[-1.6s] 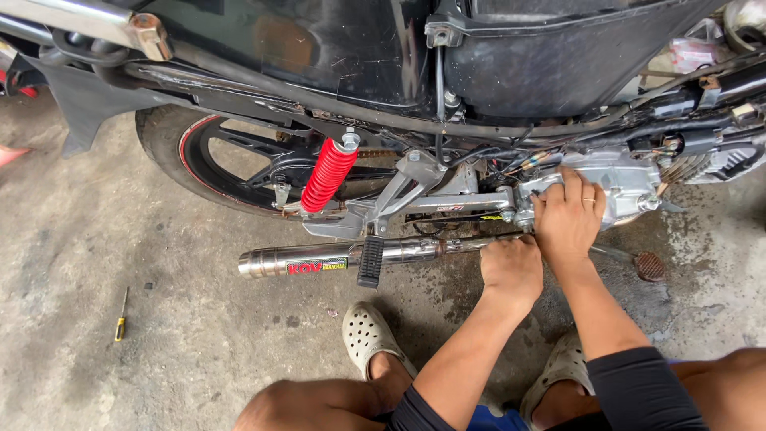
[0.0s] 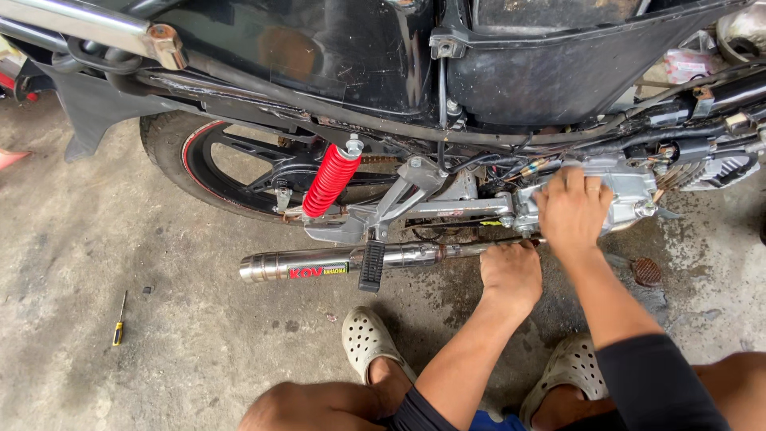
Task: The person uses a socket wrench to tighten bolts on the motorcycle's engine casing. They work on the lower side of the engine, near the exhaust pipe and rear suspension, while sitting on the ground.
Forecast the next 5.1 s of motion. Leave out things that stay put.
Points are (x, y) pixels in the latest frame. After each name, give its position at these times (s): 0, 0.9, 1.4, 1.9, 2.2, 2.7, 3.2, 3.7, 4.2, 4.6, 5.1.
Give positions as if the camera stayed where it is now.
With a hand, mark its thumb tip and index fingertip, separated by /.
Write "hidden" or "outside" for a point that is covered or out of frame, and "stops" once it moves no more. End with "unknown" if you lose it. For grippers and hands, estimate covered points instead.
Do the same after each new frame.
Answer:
small dark gray abrasive pad: hidden hidden hidden hidden (595, 206) hidden hidden hidden hidden (555, 248) (546, 210)
left hand: (526, 265)/(519, 258) (545, 291)/(535, 245) (570, 271)/(543, 238) (553, 275)/(532, 265) (547, 264)/(532, 257) (549, 275)/(532, 258) (544, 280)/(526, 264) (523, 272)/(515, 269) (496, 271)/(489, 275) (504, 273)/(494, 274) (513, 277)/(496, 276)

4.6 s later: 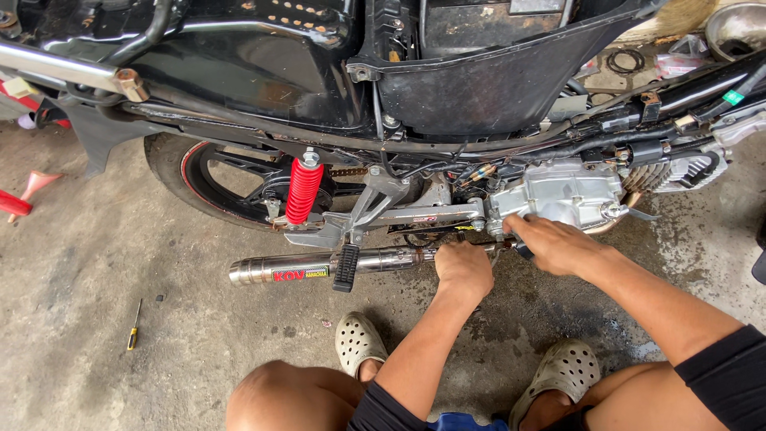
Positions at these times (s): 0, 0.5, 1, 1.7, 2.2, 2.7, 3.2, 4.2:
small dark gray abrasive pad: (523, 249) (515, 213) (509, 219) (502, 226) hidden hidden hidden hidden
left hand: (477, 273)/(470, 275) (484, 277)/(470, 277) (492, 277)/(471, 274) (488, 269)/(473, 272) (492, 275)/(471, 272) (492, 278)/(470, 277) (488, 277)/(473, 277) (498, 284)/(470, 291)
right hand: (545, 261)/(511, 231) (521, 231)/(515, 218) (524, 234)/(509, 230) (520, 241)/(503, 237) (529, 231)/(508, 232) (531, 238)/(503, 233) (524, 237)/(499, 233) (541, 240)/(511, 231)

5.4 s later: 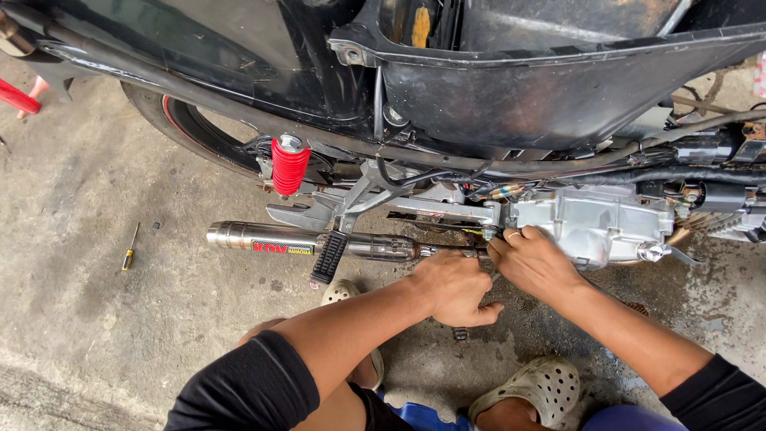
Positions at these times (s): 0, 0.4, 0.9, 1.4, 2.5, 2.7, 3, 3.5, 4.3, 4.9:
right hand: (517, 256)/(510, 257) (513, 252)/(520, 262) (507, 253)/(519, 262) (503, 246)/(509, 267) (510, 257)/(515, 265) (513, 262)/(512, 266) (510, 265)/(510, 268) (511, 264)/(516, 269) (504, 267)/(508, 273) (506, 259)/(509, 267)

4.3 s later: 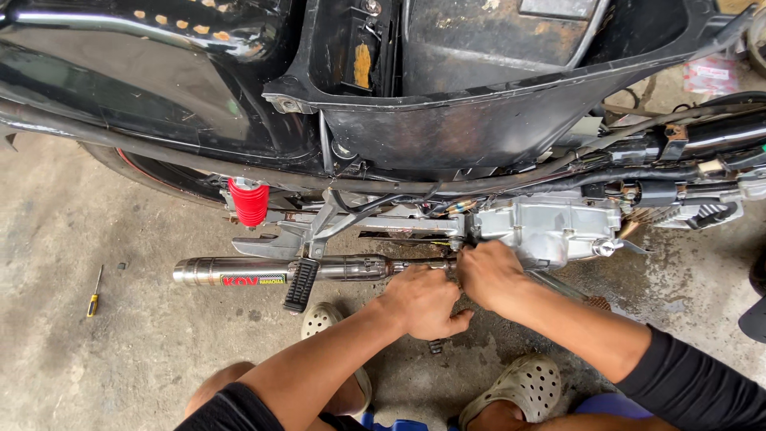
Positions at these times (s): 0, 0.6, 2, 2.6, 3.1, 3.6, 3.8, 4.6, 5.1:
left hand: (465, 314)/(434, 319) (467, 311)/(438, 321) (450, 286)/(448, 282) (447, 282)/(446, 278) (442, 278)/(444, 265) (445, 278)/(447, 263) (446, 276)/(447, 265) (449, 279)/(449, 273) (450, 282)/(449, 275)
right hand: (474, 274)/(479, 279) (474, 267)/(478, 275) (494, 267)/(480, 263) (489, 276)/(489, 283) (504, 277)/(504, 281) (497, 270)/(488, 268) (488, 271)/(487, 274) stops

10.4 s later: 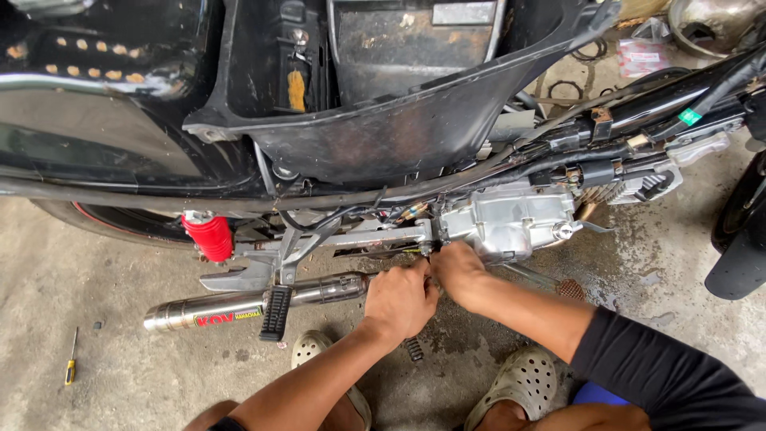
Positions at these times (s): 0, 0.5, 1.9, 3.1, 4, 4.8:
left hand: (428, 288)/(425, 284) (425, 286)/(422, 287) (426, 287)/(423, 288) (441, 274)/(424, 287) stops
right hand: (454, 267)/(462, 275) (464, 270)/(471, 274) (462, 261)/(453, 265) (437, 281)/(440, 279) (444, 279)/(450, 278) (430, 275)/(442, 281)

